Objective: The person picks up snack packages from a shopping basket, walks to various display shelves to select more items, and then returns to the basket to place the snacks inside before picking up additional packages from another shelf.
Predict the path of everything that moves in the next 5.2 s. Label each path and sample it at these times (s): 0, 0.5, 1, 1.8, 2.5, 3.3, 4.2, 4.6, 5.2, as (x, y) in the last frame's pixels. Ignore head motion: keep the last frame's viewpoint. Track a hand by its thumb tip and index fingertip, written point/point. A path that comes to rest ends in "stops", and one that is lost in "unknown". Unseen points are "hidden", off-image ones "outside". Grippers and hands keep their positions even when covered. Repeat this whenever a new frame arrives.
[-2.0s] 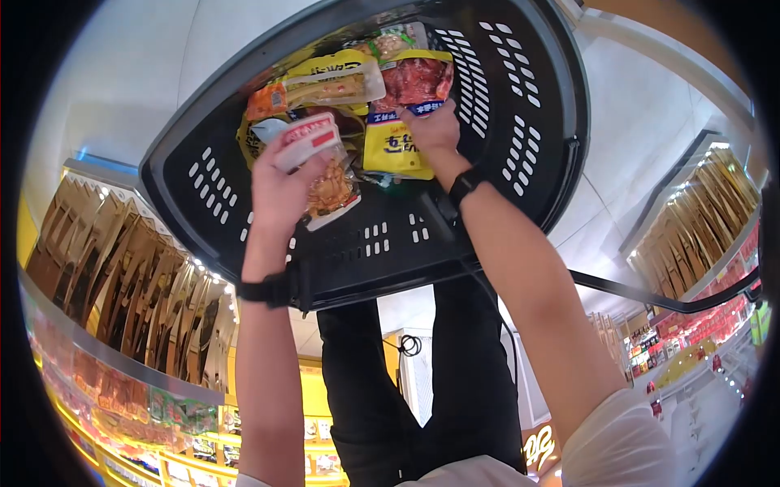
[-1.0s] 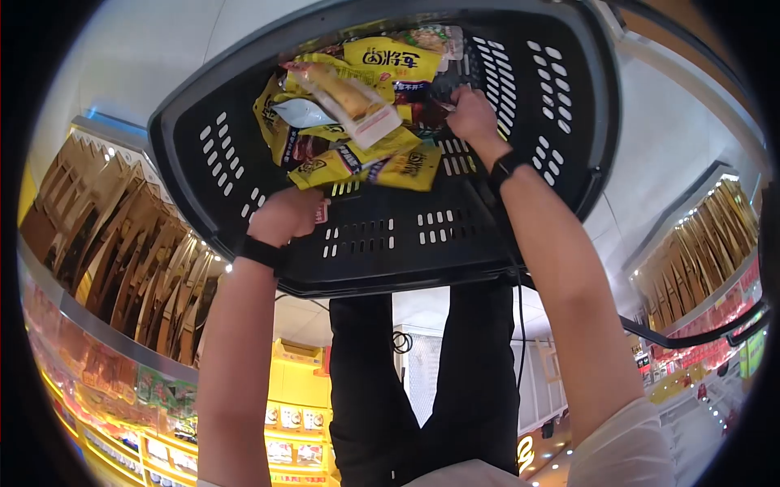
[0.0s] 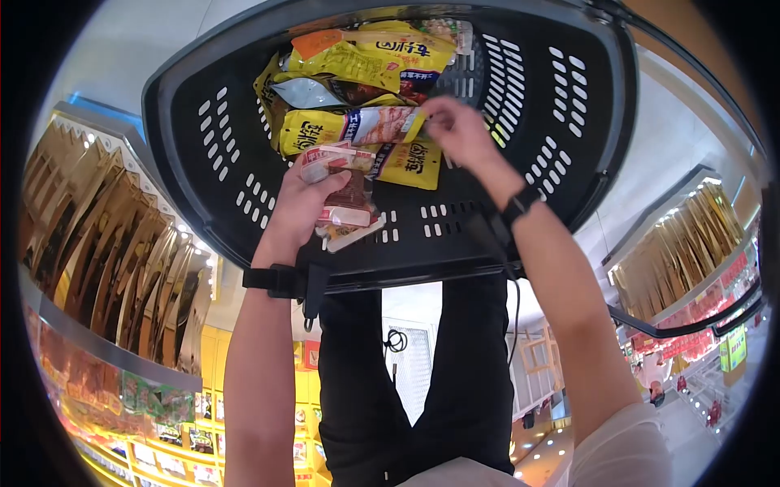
clear orange snack packet with white label: (353, 229) (351, 221) hidden hidden (316, 408) outside (599, 463) (661, 421) (734, 354)
clear orange snack packet with red label: hidden hidden hidden hidden hidden outside (619, 453) (678, 409) (747, 341)
brown dried tofu packet: (345, 190) (352, 181) (381, 211) (342, 263) (318, 377) outside (607, 458) (668, 414) (739, 347)
dark green snack packet: hidden hidden hidden hidden hidden outside (595, 454) (647, 425) (717, 362)
long white and green snack packet: hidden hidden hidden (397, 155) (595, 314) hidden hidden hidden hidden
left hand: (347, 174)/(343, 154) (361, 172)/(358, 149) (382, 211)/(387, 202) (335, 275)/(354, 253) (328, 381)/(340, 343) outside (609, 458)/(616, 451) (671, 416)/(675, 406) (742, 347)/(746, 338)
right hand: (426, 147)/(420, 118) (413, 150)/(411, 129) (416, 148)/(414, 136) (411, 158)/(419, 143) (564, 369)/(552, 337) outside (590, 457)/(591, 453) (645, 426)/(646, 424) (718, 363)/(718, 361)

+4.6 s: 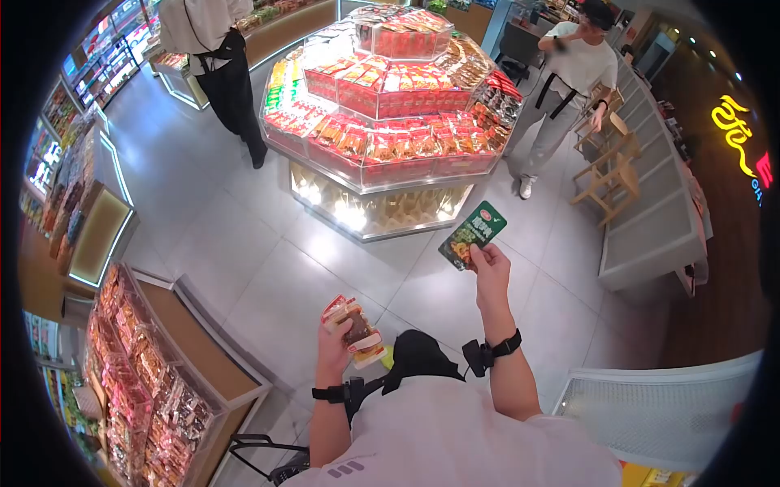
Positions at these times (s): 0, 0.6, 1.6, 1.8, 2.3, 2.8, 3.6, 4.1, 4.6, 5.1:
clear orange snack packet with white label: (364, 351) (242, 199) (213, 75) (221, 63) (263, 31) (284, 23) (228, 73) (200, 118) (157, 172) (126, 265)
clear orange snack packet with red label: (335, 308) (224, 180) (217, 65) (228, 53) (273, 22) (298, 17) (241, 67) (208, 118) (158, 185) (127, 281)
brown dried tofu packet: (356, 326) (238, 188) (217, 70) (227, 58) (271, 27) (293, 22) (205, 72) (150, 140) (144, 192) (117, 285)
dark green snack packet: (473, 235) (314, 106) (260, 43) (270, 42) (311, 34) hidden hidden hidden hidden hidden
left hand: (350, 323)/(347, 303) (231, 184)/(229, 179) (217, 67)/(219, 65) (228, 55)/(232, 54) (271, 25)/(275, 23) (292, 19)/(299, 19) (232, 69)/(239, 71) (202, 117)/(205, 124) (155, 176)/(154, 192) (125, 270)/(126, 286)
right hand: (474, 245)/(471, 247) (311, 109)/(313, 110) (258, 45)/(260, 47) (268, 43)/(270, 45) (309, 35)/(310, 37) (291, 22)/(296, 25) (201, 74)/(205, 72) (150, 136)/(145, 146) (144, 183)/(143, 194) (51, 162)/(49, 163)

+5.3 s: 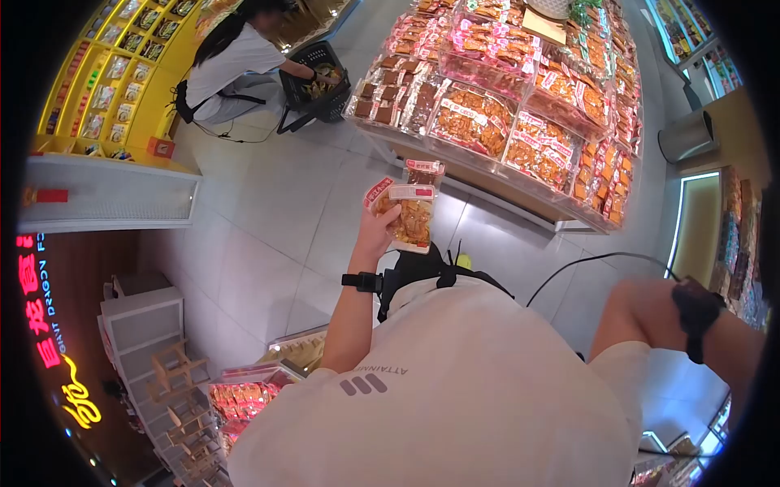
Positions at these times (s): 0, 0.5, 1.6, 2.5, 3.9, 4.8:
clear orange snack packet with white label: (412, 218) (375, 94) (375, 93) (351, 106) (348, 108) (461, 91)
clear orange snack packet with red label: (379, 195) (350, 78) (360, 80) (334, 97) (330, 101) (413, 74)
brown dried tofu packet: (423, 175) (388, 63) (396, 75) (443, 106) (432, 106) hidden
left hand: (397, 207)/(394, 189) (366, 85)/(364, 73) (371, 86)/(374, 76) (345, 99)/(343, 96) (340, 102)/(336, 99) (406, 68)/(420, 67)

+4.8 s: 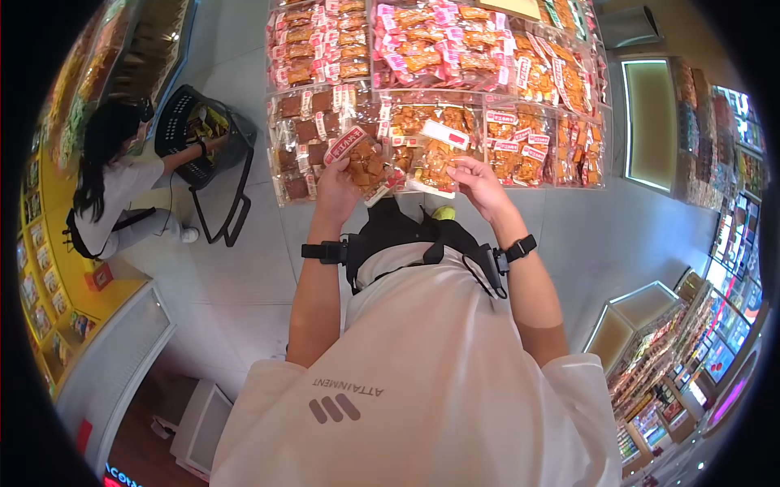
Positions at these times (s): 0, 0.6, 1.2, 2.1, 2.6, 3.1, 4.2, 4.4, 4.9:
clear orange snack packet with white label: (436, 159) (576, 237) (591, 222) (557, 163) (608, 105) hidden hidden hidden hidden
clear orange snack packet with red label: (362, 163) (508, 205) (512, 139) hidden hidden hidden hidden hidden hidden
left hand: (348, 160)/(364, 144) (509, 210)/(505, 190) (518, 150)/(500, 134) (546, 163)/(532, 149) (498, 259)/(489, 256) (501, 282)/(496, 278) (434, 335)/(433, 331) (394, 344)/(394, 340) (226, 277)/(229, 277)
right hand: (450, 172)/(450, 168) (575, 252)/(573, 248) (598, 224)/(595, 216) (567, 178)/(563, 170) (621, 110)/(615, 95) (632, 153)/(626, 136) unknown

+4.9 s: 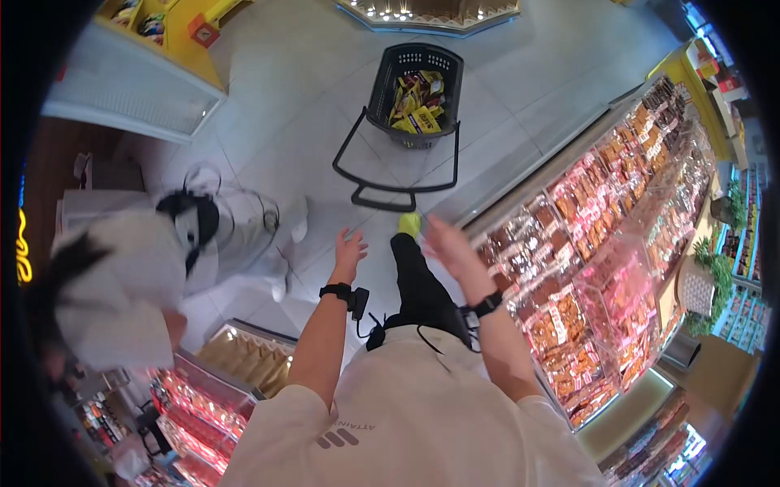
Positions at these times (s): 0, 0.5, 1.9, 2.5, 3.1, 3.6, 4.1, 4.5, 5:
yellow pouch with blue stripe: (420, 121) (420, 121) (418, 97) (414, 96) (419, 82) stops
left hand: (361, 234)/(351, 231) (324, 142)/(322, 144) (427, 91)/(444, 98) (414, 95)/(421, 100) (418, 88)/(437, 91) (406, 83)/(416, 88) (417, 88)/(414, 88) (425, 87)/(423, 82) (408, 86)/(419, 89)
right hand: (435, 217)/(430, 224) (434, 177)/(436, 176) (408, 94)/(408, 93) (427, 114)/(437, 114) (421, 105)/(418, 105) (419, 109)/(417, 112) stops

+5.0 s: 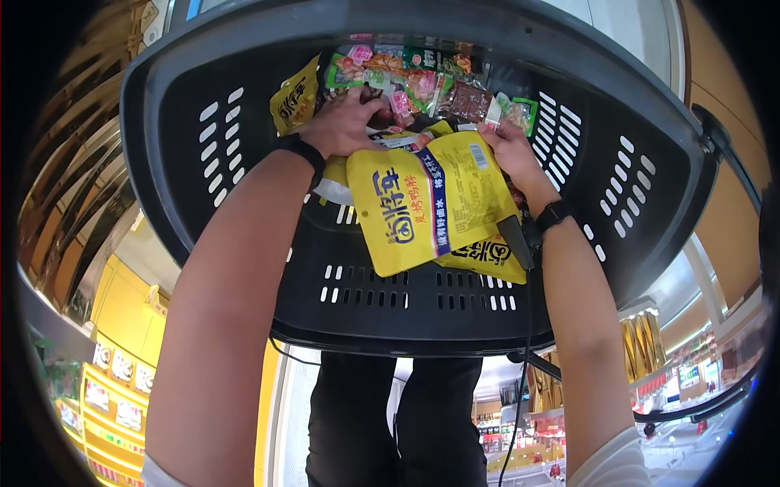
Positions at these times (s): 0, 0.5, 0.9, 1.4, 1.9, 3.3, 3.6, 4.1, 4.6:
brown dried tofu packet: (469, 103) (494, 86) (454, 89) (422, 94) (441, 69) hidden outside outside outside
bunch of assorted snack packets: hidden hidden (389, 75) (389, 77) (385, 72) hidden outside outside (631, 471)
left hand: (377, 149)/(384, 105) (393, 142)/(379, 100) (387, 138)/(390, 98) (366, 111)/(374, 87) (384, 77)/(387, 55) unknown
right hand: (481, 125)/(477, 131) (504, 110)/(502, 109) (492, 98)/(486, 88) (467, 100)/(455, 83) (474, 85)/(464, 72) unknown

